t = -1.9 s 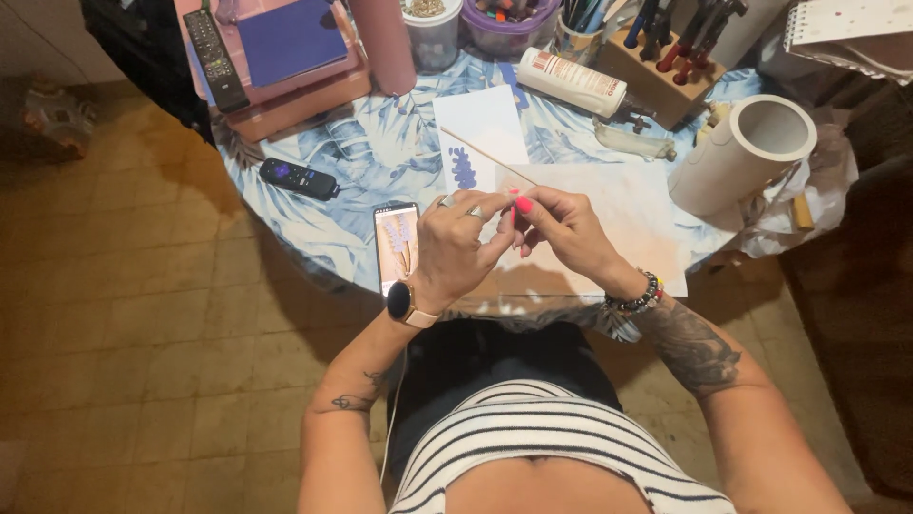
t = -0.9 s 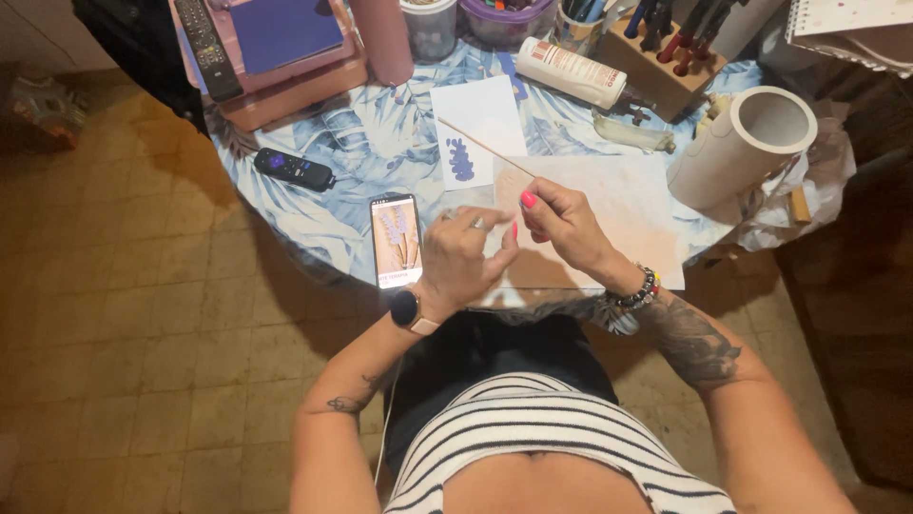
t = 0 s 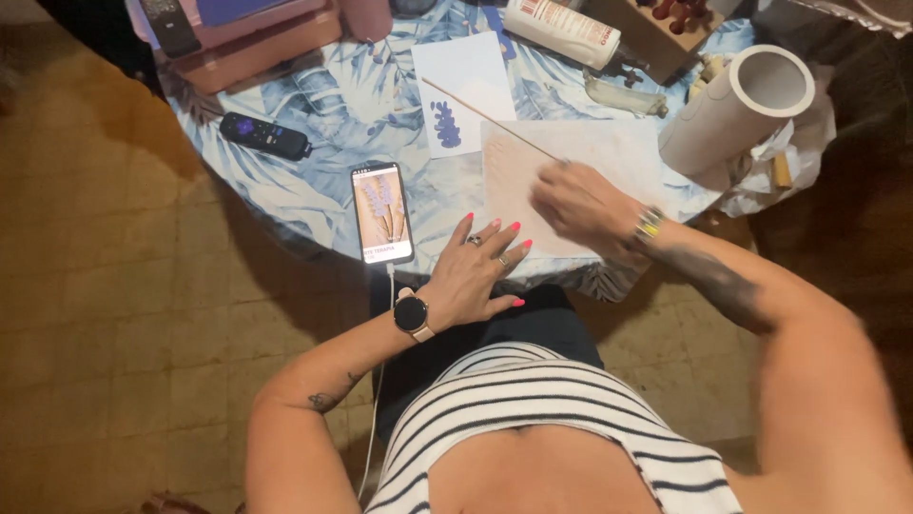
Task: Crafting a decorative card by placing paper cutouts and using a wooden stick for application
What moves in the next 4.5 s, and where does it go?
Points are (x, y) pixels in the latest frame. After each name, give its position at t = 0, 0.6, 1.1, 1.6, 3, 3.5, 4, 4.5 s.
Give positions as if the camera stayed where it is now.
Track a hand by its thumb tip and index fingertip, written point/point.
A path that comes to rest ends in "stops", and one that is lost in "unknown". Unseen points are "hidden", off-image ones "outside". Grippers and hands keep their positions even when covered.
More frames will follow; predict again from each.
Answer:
left hand: (518, 303)/(528, 249) (517, 308)/(529, 248) (515, 309)/(529, 248) (514, 309)/(530, 244) (513, 305)/(528, 244) (511, 302)/(529, 242) (518, 288)/(526, 238) (527, 213)/(535, 181)
right hand: (534, 204)/(545, 206) (510, 189)/(523, 189) (501, 177)/(513, 178) (568, 236)/(580, 235) (588, 200)/(591, 213) (555, 213)/(571, 218) (557, 212)/(563, 217) (538, 196)/(531, 213)

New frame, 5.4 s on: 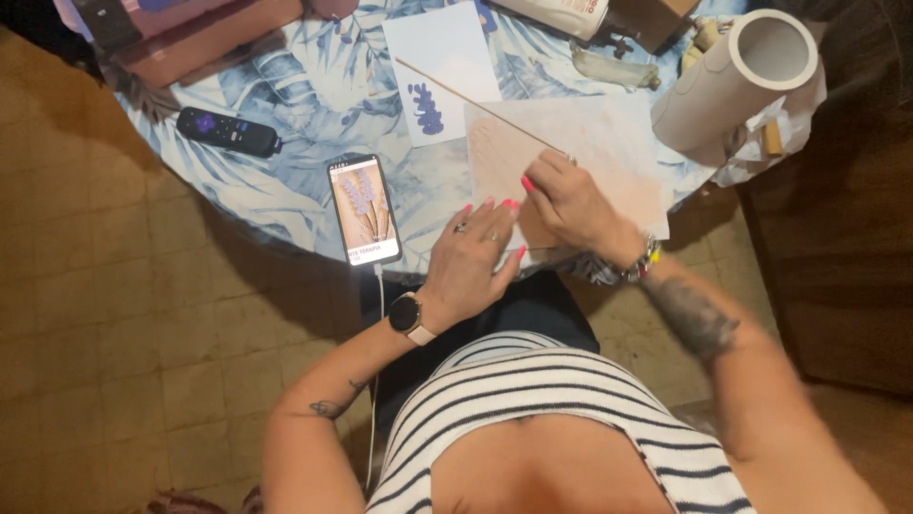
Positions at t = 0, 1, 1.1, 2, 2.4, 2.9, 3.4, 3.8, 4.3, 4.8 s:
left hand: (524, 254)/(519, 208) (519, 291)/(518, 233) (525, 268)/(514, 224) (517, 222)/(528, 187) (514, 214)/(522, 194) (516, 213)/(523, 195) (508, 226)/(507, 200) (514, 274)/(515, 234) (512, 280)/(515, 234) (516, 249)/(513, 209)
right hand: (520, 184)/(530, 188) (601, 187)/(609, 184) (595, 181)/(603, 178) (535, 192)/(526, 213) (527, 192)/(523, 216) (523, 197)/(517, 217) (523, 193)/(521, 220) (484, 166)/(501, 170) (486, 175)/(502, 175) (557, 187)/(561, 192)

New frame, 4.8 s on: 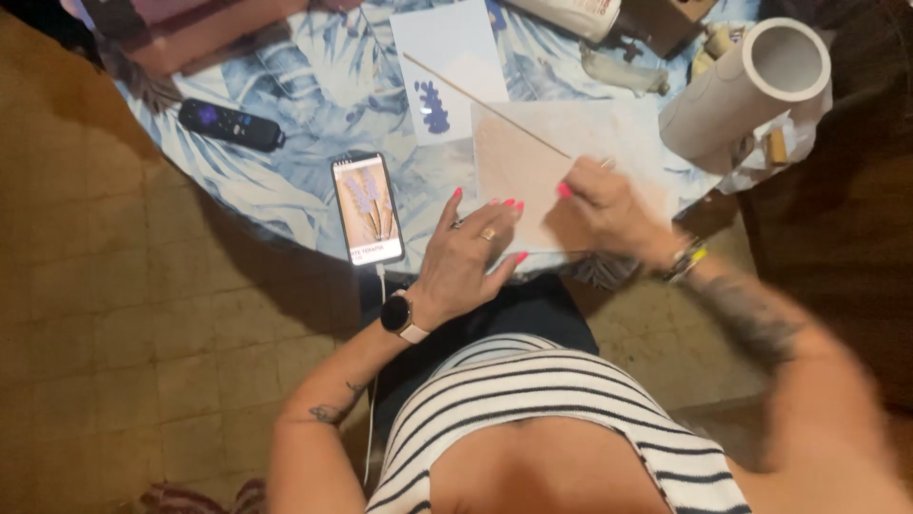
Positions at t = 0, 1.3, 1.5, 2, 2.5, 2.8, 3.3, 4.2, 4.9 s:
left hand: (522, 255)/(521, 216) (512, 224)/(519, 203) (508, 228)/(510, 203) (521, 280)/(522, 243) (513, 227)/(519, 205) (515, 226)/(517, 202) (518, 226)/(524, 203) (523, 276)/(525, 238) (506, 220)/(510, 185)
right hand: (564, 194)/(568, 198) (524, 203)/(518, 229) (518, 202)/(522, 223) (579, 226)/(576, 224) (518, 215)/(518, 242) (516, 210)/(508, 235) (521, 207)/(513, 228) (579, 197)/(584, 199) (520, 193)/(508, 212)

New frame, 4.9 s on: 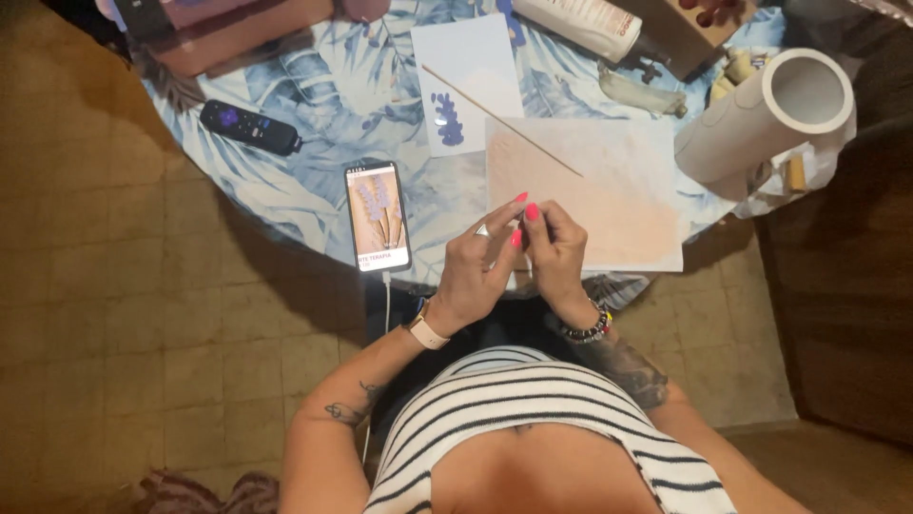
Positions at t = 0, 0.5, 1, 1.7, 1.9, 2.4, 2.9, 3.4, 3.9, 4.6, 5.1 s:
small purple paper cutout: (522, 217) (519, 215) (508, 220) (499, 225) (500, 224) (504, 224) (514, 217) (524, 209) (522, 210) hidden hidden
left hand: (515, 235)/(521, 201) (516, 224)/(517, 203) (496, 228)/(502, 220) (495, 233)/(497, 213) (492, 233)/(497, 215) (501, 233)/(509, 218) (512, 233)/(498, 195) (526, 221)/(516, 216) (518, 224)/(506, 230) (520, 235)/(507, 237) (519, 295)/(522, 262)
right hand: (531, 208)/(518, 226) (529, 213)/(508, 224) (519, 223)/(501, 229) (503, 234)/(492, 251) (505, 234)/(496, 234) (503, 222)/(503, 212) (521, 212)/(519, 206) (534, 210)/(532, 211) (531, 210)/(522, 203) (524, 214)/(534, 228) (519, 217)/(530, 215)

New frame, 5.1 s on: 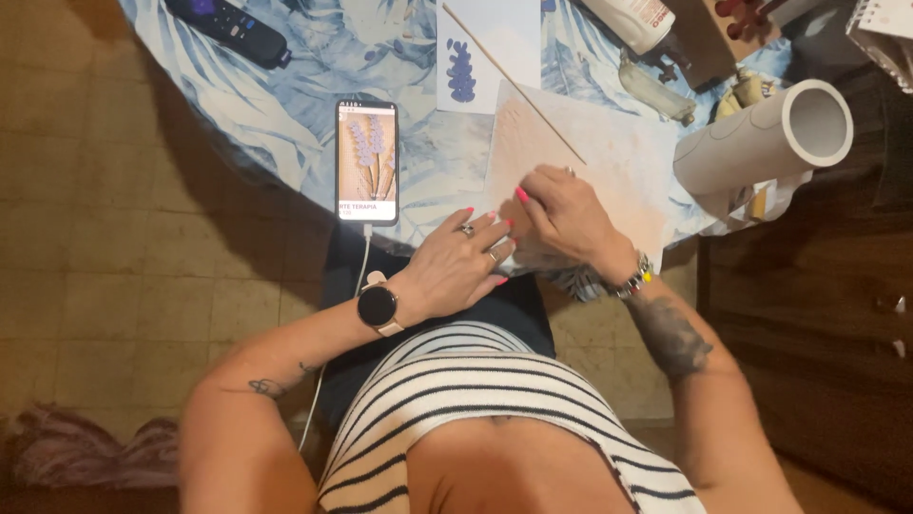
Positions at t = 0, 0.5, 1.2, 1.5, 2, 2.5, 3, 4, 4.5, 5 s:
left hand: (503, 279)/(513, 245) (492, 291)/(510, 248) (486, 292)/(510, 249) (486, 292)/(511, 249) (485, 297)/(512, 248) (495, 294)/(514, 256) (485, 298)/(515, 250) (499, 237)/(513, 221) (510, 212)/(522, 210) (508, 213)/(519, 217)
right hand: (519, 198)/(530, 199) (534, 231)/(544, 232) (490, 170)/(502, 178) (505, 214)/(515, 216) (484, 142)/(502, 155) (523, 207)/(508, 212) (492, 192)/(507, 195) (520, 223)/(509, 216) (516, 204)/(513, 198) (525, 221)/(523, 210)

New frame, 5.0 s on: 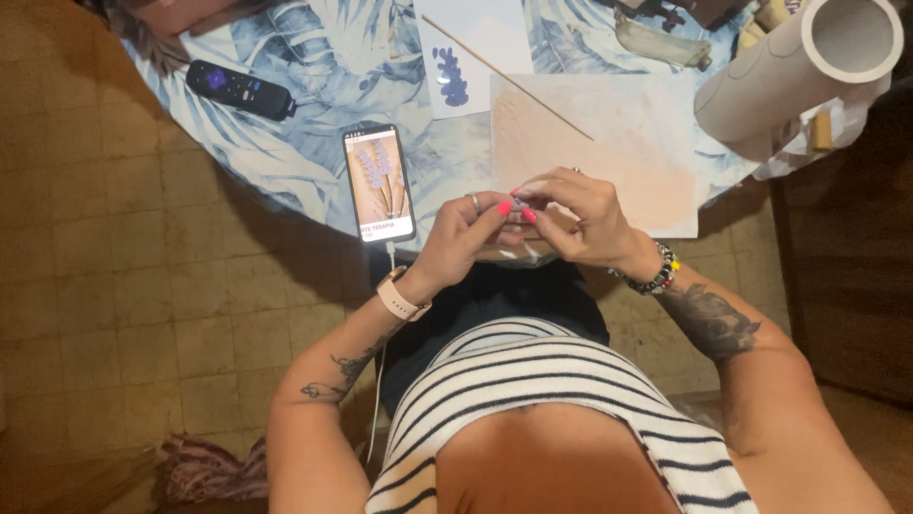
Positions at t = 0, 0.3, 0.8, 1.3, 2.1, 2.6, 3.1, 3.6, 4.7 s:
small purple paper cutout: (518, 207) (521, 207) (523, 208) (512, 201) (458, 66) (421, 30) (412, 31) (413, 32) (425, 37)
left hand: (508, 205)/(522, 206) (513, 202)/(527, 203) (517, 205)/(528, 204) (510, 201)/(522, 201) (377, 16)/outside (374, 23)/(377, 12) (370, 26)/(368, 14) stops
right hand: (523, 211)/(519, 200) (524, 213)/(521, 201) (523, 210)/(522, 197) (515, 204)/(516, 197) (471, 69)/(471, 67) (438, 37)/(438, 32) (429, 40)/(422, 37) (434, 42)/(424, 36) (531, 85)/(543, 89)

